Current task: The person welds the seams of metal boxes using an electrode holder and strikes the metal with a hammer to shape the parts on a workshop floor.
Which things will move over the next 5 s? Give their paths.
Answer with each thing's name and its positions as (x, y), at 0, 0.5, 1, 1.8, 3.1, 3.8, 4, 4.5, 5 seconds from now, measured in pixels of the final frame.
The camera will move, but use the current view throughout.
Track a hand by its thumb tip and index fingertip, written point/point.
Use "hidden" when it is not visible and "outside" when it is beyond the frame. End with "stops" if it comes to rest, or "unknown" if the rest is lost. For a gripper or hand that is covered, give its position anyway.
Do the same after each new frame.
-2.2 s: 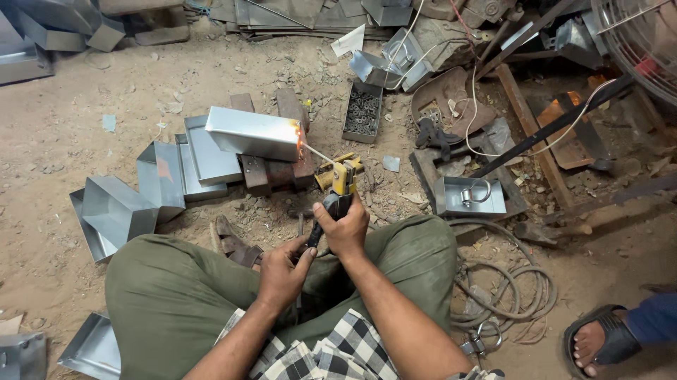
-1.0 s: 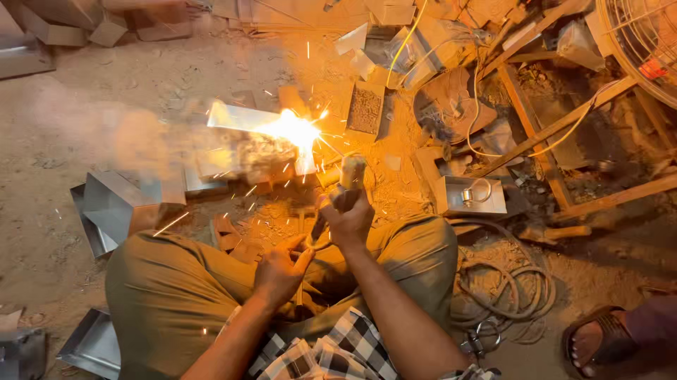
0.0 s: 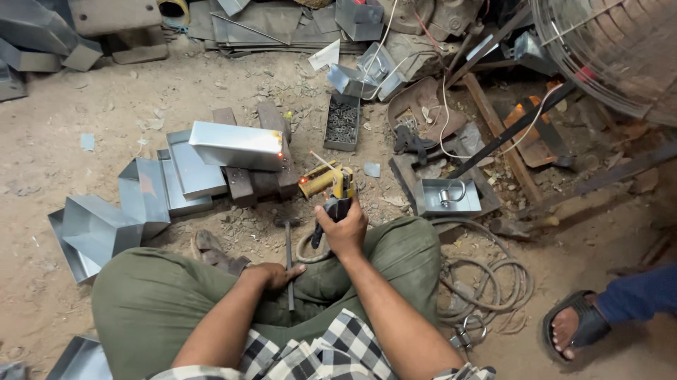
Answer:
shiny rectangular sheet-metal box: (237, 146) (237, 146) (237, 146) (237, 146) (237, 146) (237, 146) (237, 146) (247, 156) (242, 168)
left hand: (303, 266)/(279, 280) (304, 267)/(277, 275) (300, 272)/(276, 283) (303, 280)/(279, 279) (303, 278)/(279, 279) (304, 279)/(280, 277) (295, 276)/(276, 267) (253, 162)/(246, 121) (239, 188)/(242, 154)

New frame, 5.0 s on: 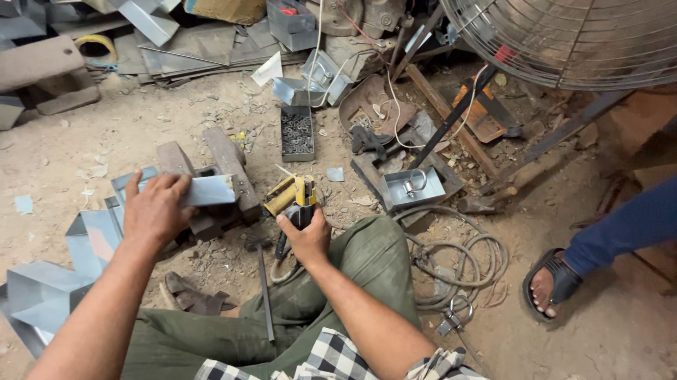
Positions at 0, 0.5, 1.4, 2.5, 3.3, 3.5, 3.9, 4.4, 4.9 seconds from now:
shiny rectangular sheet-metal box: (185, 193) (193, 196) (194, 197) (184, 175) stops
left hand: (192, 213)/(187, 178) (204, 213)/(199, 214) (173, 171)/(181, 171) (237, 191)/(188, 145) (244, 178)/(195, 154) (242, 177)/(195, 154) (242, 179)/(196, 154) (239, 183)/(196, 156) (235, 188)/(201, 147)

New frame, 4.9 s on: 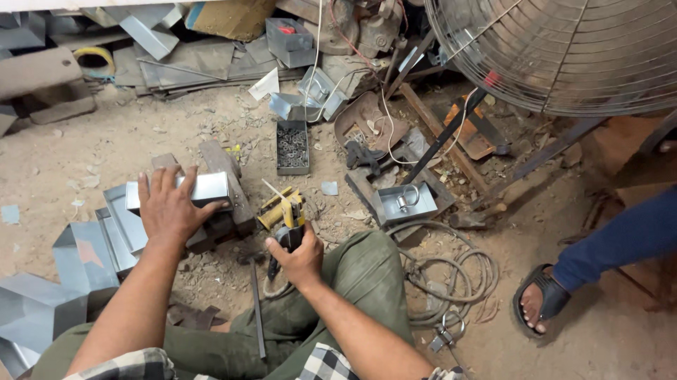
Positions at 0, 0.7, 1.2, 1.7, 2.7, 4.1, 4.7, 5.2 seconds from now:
right hand: (268, 240)/(291, 225) (270, 239)/(292, 225) (271, 239)/(293, 225) (270, 245)/(289, 228) (269, 248)/(290, 229) (263, 253)/(279, 235) stops

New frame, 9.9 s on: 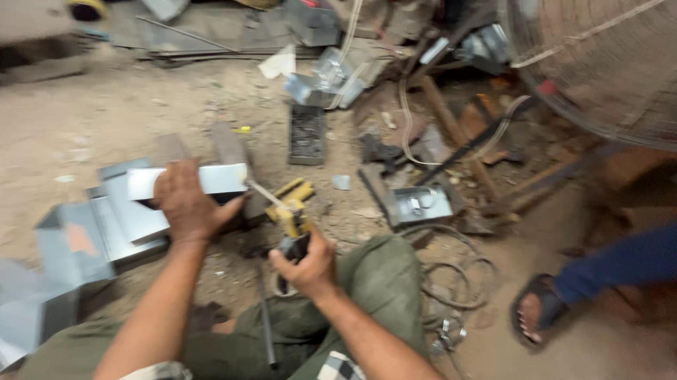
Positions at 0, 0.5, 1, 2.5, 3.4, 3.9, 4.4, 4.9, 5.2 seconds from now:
shiny rectangular sheet-metal box: (188, 185) (191, 188) (189, 189) (181, 192) (191, 199) stops
left hand: (242, 200)/(198, 162) (243, 198)/(196, 163) (241, 194)/(193, 158) (237, 193)/(186, 163) (300, 295)/(271, 260) (292, 289)/(281, 265) stops

